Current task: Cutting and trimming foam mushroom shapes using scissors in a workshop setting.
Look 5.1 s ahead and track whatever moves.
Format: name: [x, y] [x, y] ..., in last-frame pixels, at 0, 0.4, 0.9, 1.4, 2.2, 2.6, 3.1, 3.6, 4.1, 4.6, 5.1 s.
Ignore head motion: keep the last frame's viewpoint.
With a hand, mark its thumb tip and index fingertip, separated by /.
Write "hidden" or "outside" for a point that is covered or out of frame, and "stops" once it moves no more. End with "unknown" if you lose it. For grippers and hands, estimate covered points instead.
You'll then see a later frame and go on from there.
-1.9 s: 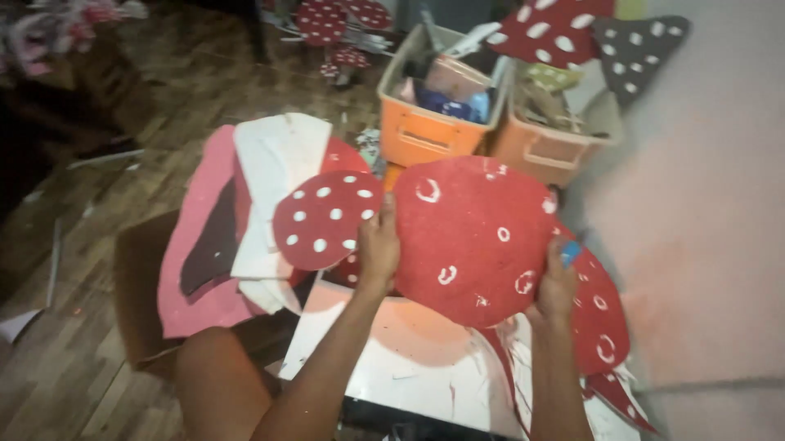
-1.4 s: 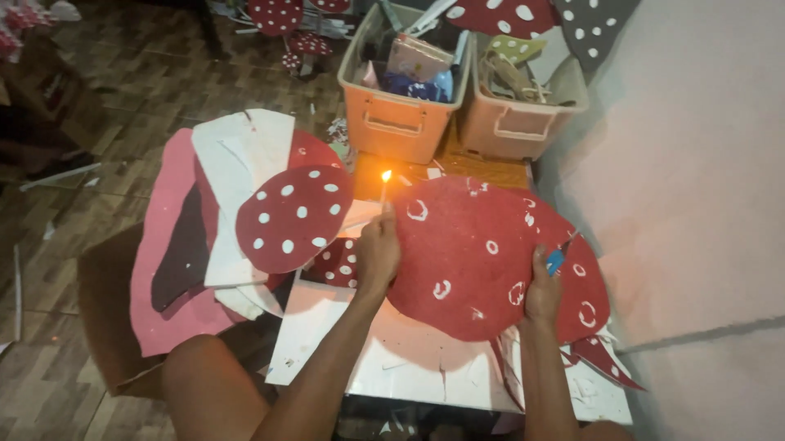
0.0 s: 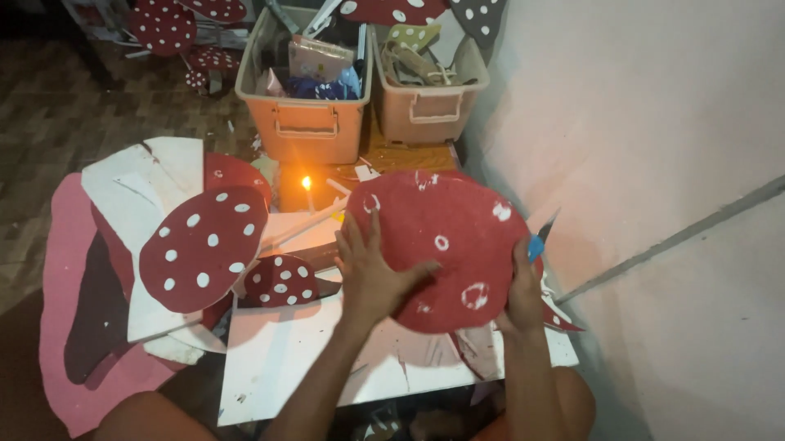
round red foam mushroom cap with white rings: [439, 251] [443, 262] [460, 302] [431, 247] [456, 246] [371, 272] [298, 392] [274, 410] [332, 394] [373, 342] [388, 317]
blue craft knife: [536, 246] [533, 262] [538, 246] [544, 250] [534, 307] [479, 349] [460, 311] [351, 346] [421, 308] [451, 295] [463, 296]
thin curved red foam scrap: [464, 349] [464, 349] [464, 349] [464, 349] [464, 349] [464, 349] [464, 349] [464, 349] [452, 288] [458, 270] [458, 270]
left hand: [443, 266]/[375, 212] [479, 293]/[400, 220] [384, 284]/[398, 252] [386, 281]/[371, 266] [337, 255]/[375, 266] [340, 297]/[339, 278] [250, 423]/[251, 402] outside/[223, 436] [279, 410]/[284, 396] [330, 352]/[332, 339] [345, 317]/[338, 311]
right hand: [526, 236]/[498, 232] [526, 260]/[500, 248] [511, 246]/[508, 252] [512, 253]/[517, 243] [513, 289]/[514, 283] [452, 349]/[456, 323] [443, 317]/[443, 310] [345, 360]/[355, 342] [423, 321]/[425, 321] [444, 304]/[451, 310] [452, 303]/[452, 297]

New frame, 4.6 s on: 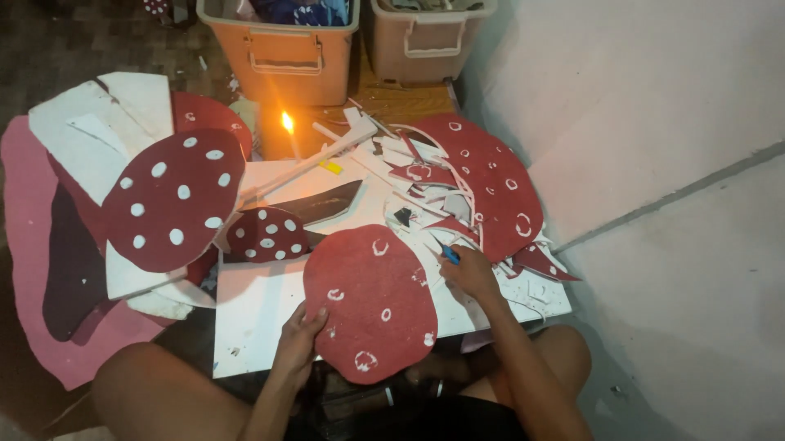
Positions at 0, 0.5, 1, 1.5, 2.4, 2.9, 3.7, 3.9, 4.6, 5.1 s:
round red foam mushroom cap with white rings: [369, 303] [384, 276] [393, 325] [410, 254] [430, 257] [398, 267] [481, 216] [484, 210] stops
blue craft knife: [450, 254] [462, 254] [457, 262] [482, 253] [517, 260] [478, 275] [491, 302] [451, 216] [386, 164] [418, 224]
short white foam strip: hidden hidden hidden hidden hidden hidden hidden hidden [414, 151] [403, 215]
left hand: [325, 312]/[326, 298] [340, 276]/[332, 270] [358, 284]/[350, 264] [361, 248]/[372, 247] [393, 281]/[373, 261] [370, 279]/[346, 271] [351, 305]/[349, 293] [350, 305]/[348, 296] [344, 308]/[342, 302] [376, 262]/[346, 241]
right hand: [443, 263]/[449, 269] [451, 261]/[450, 254] [441, 262]/[446, 269] [478, 245]/[463, 243] [488, 266]/[499, 265] [443, 266]/[460, 273] [480, 294]/[489, 269] [432, 216]/[438, 214] [390, 172]/[393, 165] [403, 214]/[408, 219]

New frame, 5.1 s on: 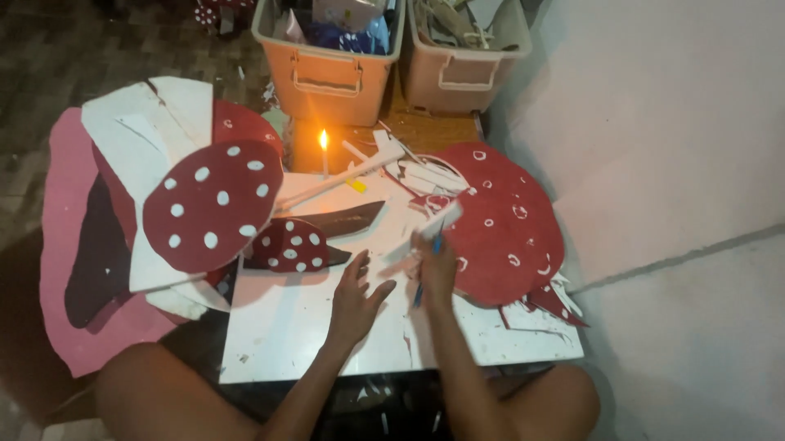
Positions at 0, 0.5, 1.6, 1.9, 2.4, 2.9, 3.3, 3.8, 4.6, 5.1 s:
round red foam mushroom cap with white rings: [503, 243] [503, 243] [503, 243] [503, 243] [503, 243] [501, 239] [522, 227] [519, 212] [466, 235] [392, 215]
blue craft knife: [435, 246] [418, 312] [370, 300] [396, 296] [462, 314] [533, 294] [556, 301] [531, 304] [478, 315] [497, 310]
crescent-shaped red foam offcut with white rings: [494, 169] [494, 169] [494, 169] [494, 169] [494, 169] [506, 170] [497, 169] [502, 125] [458, 144] [503, 212]
short white foam strip: [421, 235] [377, 298] [388, 284] [393, 284] [425, 275] [423, 282] [425, 283] hidden hidden hidden
left hand: [392, 280]/[364, 256] [348, 296]/[347, 285] [358, 300]/[357, 289] [364, 306]/[362, 283] [406, 278]/[397, 259] [406, 293]/[399, 279] [404, 289]/[398, 277] [453, 251]/[437, 232] [438, 262]/[433, 254] [373, 290]/[369, 284]
right hand: [421, 234]/[425, 240] [414, 328]/[420, 304] [372, 330]/[378, 298] [391, 315]/[402, 292] [449, 307]/[455, 304] [516, 283]/[513, 294] [558, 277]/[547, 290] [534, 278]/[529, 291] [477, 292]/[475, 305] [489, 296]/[494, 293]

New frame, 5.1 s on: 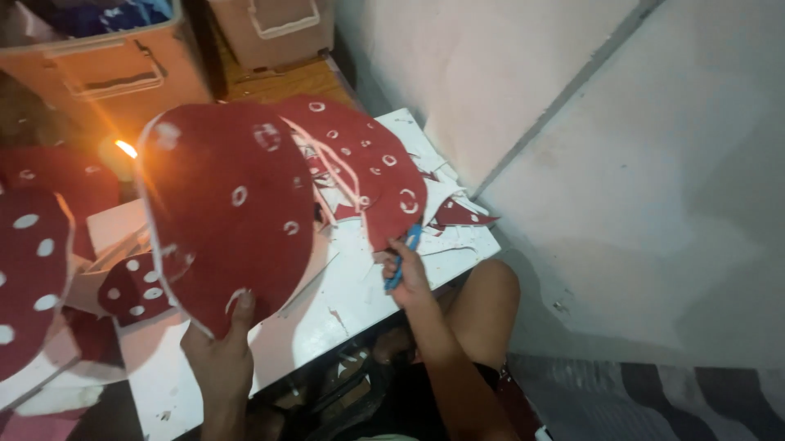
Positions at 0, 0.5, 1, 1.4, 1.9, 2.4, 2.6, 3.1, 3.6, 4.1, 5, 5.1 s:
round red foam mushroom cap with white rings: [228, 214] [241, 229] [293, 283] [299, 272] [355, 201] [360, 212] stops
blue craft knife: [405, 252] [446, 205] [475, 188] [473, 179] [438, 196] [422, 225] [349, 266] [284, 296] [280, 298] [281, 297] [293, 298] [294, 299]
crescent-shaped red foam offcut with white rings: [374, 157] [408, 80] [413, 85] [405, 89] [378, 112] [376, 137] stops
short white foam strip: hidden [279, 279] [279, 279] [279, 279] [279, 279] [253, 287] [242, 288] [228, 288] [227, 286] [237, 285] [256, 282] [257, 282]
left hand: [244, 299]/[242, 293] [264, 294]/[264, 290] [272, 326]/[271, 318] [275, 313]/[278, 298] [360, 256]/[357, 249] [287, 307]/[275, 286] [277, 312]/[260, 291] [267, 300]/[259, 290] [265, 299]/[259, 294] [269, 299]/[263, 293] [277, 298]/[270, 287] [278, 299]/[271, 287]
right hand: [392, 243]/[398, 238] [431, 196]/[436, 197] [459, 183]/[460, 182] [457, 175]/[458, 174] [418, 189]/[428, 194] [404, 233]/[422, 223] [356, 278]/[356, 268] [297, 316]/[290, 290] [296, 313]/[283, 293] [308, 318]/[285, 294] [313, 317]/[297, 294] [313, 319]/[298, 295]

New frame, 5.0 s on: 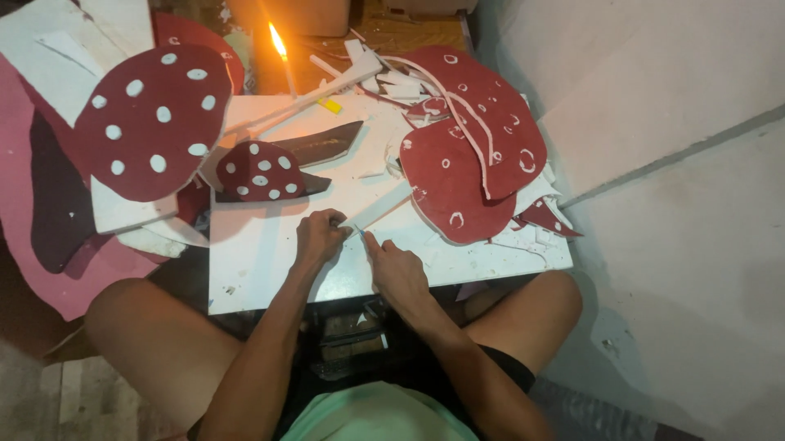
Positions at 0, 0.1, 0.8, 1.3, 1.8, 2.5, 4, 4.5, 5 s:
blue craft knife: [364, 238] [365, 239] [366, 246] [377, 243] [367, 228] [364, 231] [362, 226] [364, 235] [363, 222]
right hand: [377, 262]/[369, 235] [377, 264]/[369, 237] [368, 261]/[374, 245] [378, 261]/[383, 244] [378, 246]/[372, 228] [378, 243]/[372, 231] [369, 240]/[370, 234] [377, 254]/[374, 240] [374, 242]/[371, 222]

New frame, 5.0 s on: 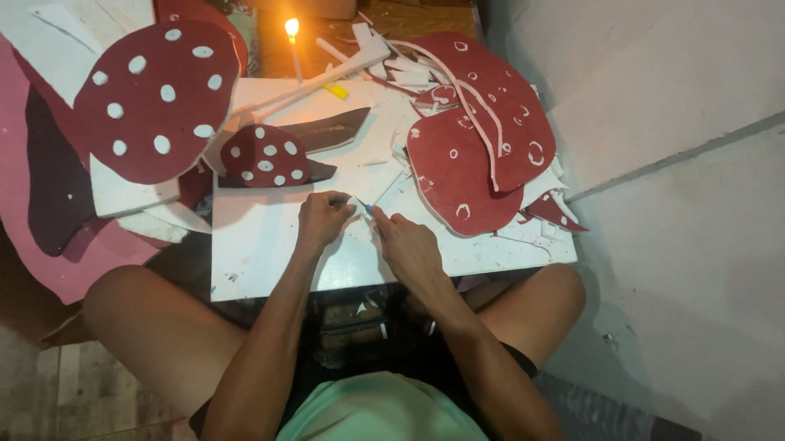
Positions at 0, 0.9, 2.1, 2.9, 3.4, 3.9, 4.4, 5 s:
blue craft knife: [369, 209] [369, 211] [388, 206] [370, 205] [374, 203] [379, 199] [380, 205] [380, 216]
short white foam strip: [377, 184] [380, 184] [375, 189] [376, 184] [383, 176] [381, 165] [384, 163] [391, 173]
left hand: [353, 209]/[347, 199] [354, 202]/[349, 194] [361, 211]/[350, 200] [352, 202]/[344, 190] [358, 199]/[348, 188] [360, 199]/[352, 190] [363, 192]/[351, 186] [364, 187]/[350, 183]
right hand: [380, 230]/[377, 210] [375, 231]/[378, 216] [395, 222]/[397, 206] [389, 228]/[381, 206] [380, 219]/[385, 213] [386, 214]/[392, 206] [385, 220]/[392, 217] [383, 229]/[389, 231]

